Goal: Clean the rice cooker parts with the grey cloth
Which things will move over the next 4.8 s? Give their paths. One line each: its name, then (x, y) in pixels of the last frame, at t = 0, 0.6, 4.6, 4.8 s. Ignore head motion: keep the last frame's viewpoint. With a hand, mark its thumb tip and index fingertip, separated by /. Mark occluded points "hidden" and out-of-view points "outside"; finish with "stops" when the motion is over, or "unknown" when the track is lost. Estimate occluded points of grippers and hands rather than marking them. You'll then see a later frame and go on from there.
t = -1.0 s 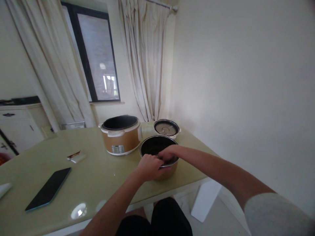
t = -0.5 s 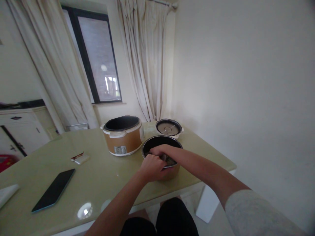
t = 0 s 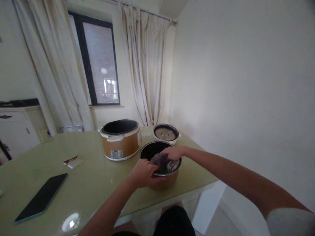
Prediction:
grey patterned cloth: (164, 163) (176, 146) (170, 176) (167, 175)
copper inner pot with black lining: (160, 164) (154, 159) (150, 157) (151, 156)
left hand: (165, 178)/(154, 175) (165, 165)/(160, 162) (162, 162)/(155, 165) (161, 162)/(155, 165)
right hand: (165, 162)/(161, 161) (179, 137)/(176, 136) (169, 154)/(165, 149) (168, 157)/(166, 152)

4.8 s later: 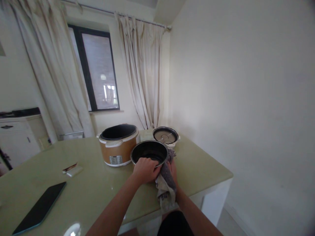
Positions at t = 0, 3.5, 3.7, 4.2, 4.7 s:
grey patterned cloth: (166, 180) hidden hidden (143, 177) (144, 179)
copper inner pot with black lining: (149, 161) (151, 169) (151, 169) (152, 164) (150, 161)
right hand: (166, 161)/(165, 155) (164, 154)/(159, 150) (163, 153)/(159, 149) (164, 152)/(162, 147) (163, 151)/(164, 147)

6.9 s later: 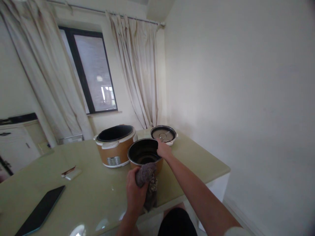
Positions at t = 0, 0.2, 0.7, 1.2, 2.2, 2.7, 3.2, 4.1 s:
grey patterned cloth: (148, 182) (147, 181) (138, 176) (145, 167) (146, 144) (157, 149) (166, 153) hidden
copper inner pot with black lining: (146, 157) (146, 157) (150, 154) (147, 157) (147, 157) (154, 163) (152, 166) (148, 164)
left hand: (144, 178)/(140, 170) (143, 182)/(141, 170) (134, 173)/(132, 165) (145, 167)/(141, 161) (145, 151)/(138, 140) (141, 160)/(139, 149) (142, 162)/(141, 149) (143, 159)/(145, 149)
right hand: (159, 148)/(157, 139) (159, 149)/(159, 140) (159, 150)/(162, 146) (147, 155)/(155, 160) (145, 145)/(148, 129) (144, 167)/(141, 162) (159, 163)/(156, 163) unknown

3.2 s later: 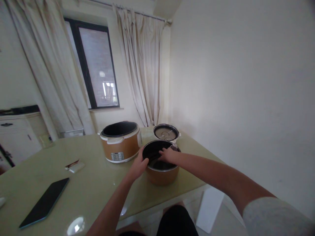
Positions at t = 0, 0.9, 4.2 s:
grey patterned cloth: (170, 151) hidden (167, 161)
left hand: (146, 159)/(145, 146) (148, 155)/(150, 145) (150, 146)/(150, 143)

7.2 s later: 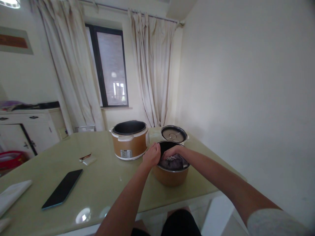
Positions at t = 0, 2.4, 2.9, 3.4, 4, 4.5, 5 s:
grey patterned cloth: hidden (170, 163) (183, 147) (209, 167) (227, 167) (225, 171) (226, 170)
copper inner pot with black lining: (171, 163) (174, 165) (175, 163) (185, 164) (203, 153) stops
gold and white rice cooker body: (130, 140) (130, 140) (130, 140) (130, 140) (130, 140) (130, 141) (136, 148)
left hand: (160, 146)/(160, 145) (158, 144)/(159, 145) (154, 147)/(155, 145) (177, 182)/(163, 157) (194, 169)/(187, 151) (142, 137)/(136, 134) (148, 147)/(142, 144)

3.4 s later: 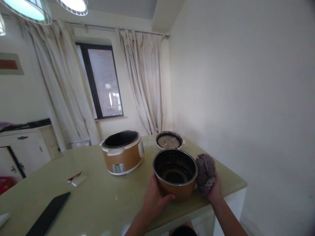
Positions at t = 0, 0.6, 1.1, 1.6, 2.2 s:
grey patterned cloth: (205, 173) (223, 171) (223, 175) (223, 174) (175, 153)
copper inner pot with black lining: (175, 174) (194, 160) stops
gold and white rice cooker body: (123, 152) (123, 152) (123, 153) (127, 161) (136, 170)
left hand: (173, 195)/(157, 167) (190, 177)/(182, 157) (134, 148)/(128, 145) (140, 158)/(134, 155) (157, 161)/(151, 162)
right hand: (210, 166)/(200, 164) (223, 169)/(232, 170) (226, 173)/(232, 173) (225, 173)/(230, 172) (178, 157)/(184, 145)

